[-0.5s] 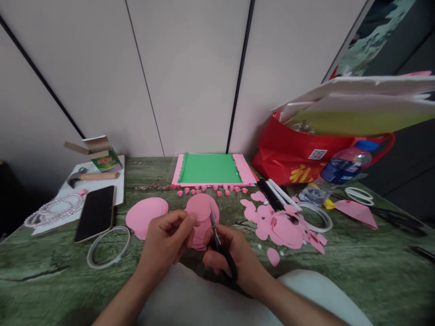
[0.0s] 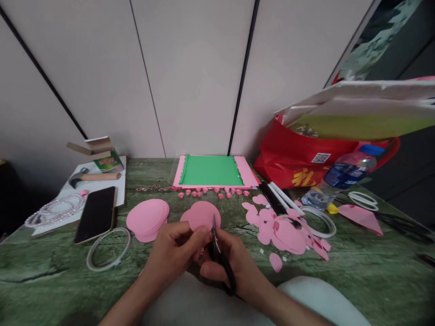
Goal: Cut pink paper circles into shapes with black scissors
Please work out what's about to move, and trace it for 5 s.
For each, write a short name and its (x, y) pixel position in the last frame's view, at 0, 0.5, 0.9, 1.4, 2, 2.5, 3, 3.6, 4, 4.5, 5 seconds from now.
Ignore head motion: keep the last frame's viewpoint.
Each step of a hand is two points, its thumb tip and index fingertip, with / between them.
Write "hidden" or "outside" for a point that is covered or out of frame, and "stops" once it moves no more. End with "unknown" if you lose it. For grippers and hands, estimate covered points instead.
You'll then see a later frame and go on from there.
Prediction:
black-handled scissors: (217, 252) (219, 249) (218, 248) (218, 249) (215, 251) (217, 252) (218, 249) (216, 253) (218, 253) (218, 249) (225, 229)
pink paper circle with spiral cut: (203, 218) (203, 220) (202, 219) (200, 218) (202, 217) (203, 219) (203, 219) (200, 226) (203, 251) (193, 262) (196, 242)
left hand: (209, 227)/(198, 257) (209, 230)/(200, 254) (206, 225)/(197, 253) (199, 219)/(191, 247) (206, 228)/(199, 255) (208, 234)/(203, 252) (202, 225)/(192, 253) (198, 220)/(190, 244) (200, 226)/(187, 244) (197, 225)/(183, 242) (191, 214)/(182, 229)
right hand: (204, 272)/(204, 253) (206, 268)/(205, 252) (204, 269)/(206, 254) (199, 269)/(207, 258) (199, 274)/(204, 257) (199, 277)/(205, 253) (202, 272)/(210, 257) (198, 277)/(208, 258) (197, 279)/(206, 251) (200, 262)/(209, 258) (208, 229)/(218, 217)

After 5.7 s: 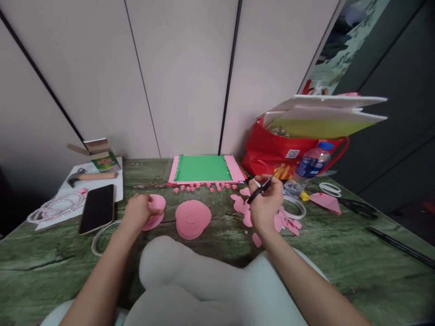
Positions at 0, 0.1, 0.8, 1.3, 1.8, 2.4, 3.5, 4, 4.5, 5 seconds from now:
black-handled scissors: (259, 190) (260, 190) (220, 206) (219, 207) (225, 207) (205, 223) (208, 222) stops
pink paper circle: (154, 204) (154, 204) (152, 204) (147, 192) (204, 200) (171, 184) (186, 196) stops
left hand: (160, 209)/(153, 204) (160, 212)/(153, 207) (151, 212)/(150, 214) (146, 194)/(146, 197) (203, 213)/(201, 216) (185, 194)/(189, 207) (199, 207)/(199, 215) (199, 207)/(200, 219) (199, 208)/(201, 221) (200, 209)/(202, 223)
right hand: (251, 180)/(261, 178) (255, 180)/(265, 177) (205, 210)/(211, 204) (204, 210)/(211, 205) (210, 203)/(215, 202) (193, 240)/(196, 228) (194, 237)/(199, 219) (193, 234)/(194, 215) (196, 231)/(204, 220) (198, 230)/(206, 220)

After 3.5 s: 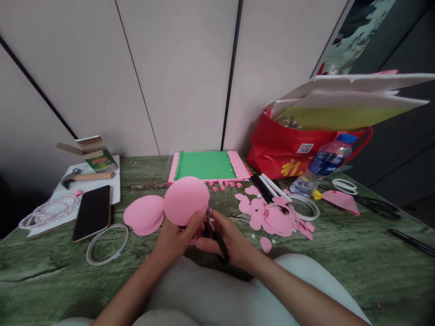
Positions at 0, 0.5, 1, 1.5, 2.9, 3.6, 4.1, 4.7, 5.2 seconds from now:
left hand: (201, 213)/(201, 222) (201, 213)/(202, 227) (201, 215)/(204, 229) (202, 216)/(204, 232) (203, 219)/(200, 237) (203, 217)/(202, 234) (204, 222)/(202, 221) (202, 221)/(197, 227) (201, 213)/(195, 236)
right hand: (195, 254)/(201, 229) (195, 249)/(196, 224) (197, 248)/(207, 229) (200, 247)/(209, 230) (203, 248)/(208, 229) (200, 245)/(206, 235) (201, 252)/(209, 230) (200, 253)/(208, 230) (197, 249)/(204, 236)

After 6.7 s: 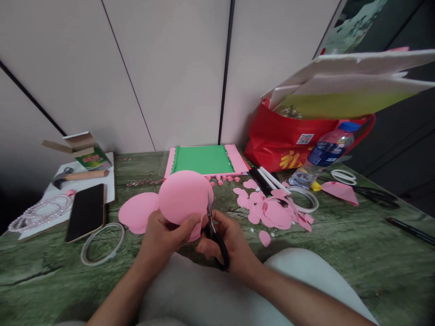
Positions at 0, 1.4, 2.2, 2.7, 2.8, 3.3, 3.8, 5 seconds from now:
left hand: (197, 216)/(186, 236) (198, 217)/(188, 233) (196, 213)/(186, 230) (198, 210)/(188, 232) (199, 212)/(189, 233) (201, 214)/(191, 231) (200, 218)/(190, 227) (199, 217)/(194, 225)
right hand: (193, 249)/(203, 231) (197, 245)/(206, 228) (196, 241)/(205, 230) (190, 244)/(203, 226) (190, 245)/(204, 223) (191, 245)/(204, 222) (191, 245)/(205, 226) (189, 252)/(202, 224)

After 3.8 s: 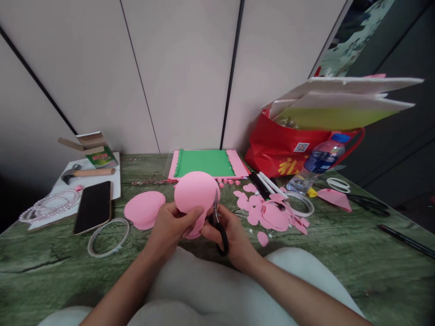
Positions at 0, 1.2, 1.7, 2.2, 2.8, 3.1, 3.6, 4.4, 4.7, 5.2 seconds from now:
black-handled scissors: (217, 223) (216, 225) (216, 225) (216, 224) (211, 229) (214, 226) stops
right hand: (198, 233)/(209, 220) (196, 240)/(207, 218) (197, 239)/(208, 223) (198, 235)/(207, 225) (194, 241)/(204, 229) (198, 239)/(206, 221) (198, 242)/(208, 226) (197, 237)/(204, 221) (198, 233)/(205, 219) (198, 238)/(207, 223)

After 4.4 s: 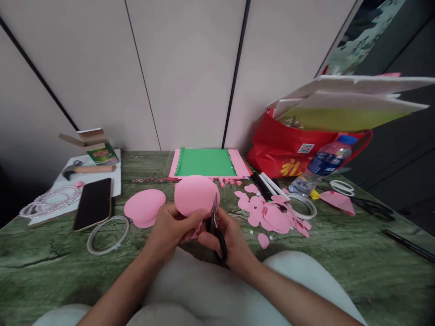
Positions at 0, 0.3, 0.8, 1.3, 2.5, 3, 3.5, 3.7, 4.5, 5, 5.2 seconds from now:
left hand: (207, 211)/(198, 228) (206, 212)/(200, 226) (205, 212)/(197, 227) (202, 206)/(198, 222) (205, 212)/(199, 230) (204, 210)/(195, 223) (203, 207)/(198, 223) (204, 211)/(192, 228) (204, 212)/(191, 226) (203, 207)/(197, 221) (203, 208)/(193, 221)
right hand: (197, 238)/(205, 222) (199, 234)/(206, 220) (198, 239)/(207, 224) (198, 235)/(206, 228) (197, 240)/(206, 210) (196, 236)/(205, 215) (196, 238)/(203, 219) (194, 243)/(203, 217) (196, 243)/(205, 214) (195, 239)/(202, 217) (194, 241)/(202, 217)

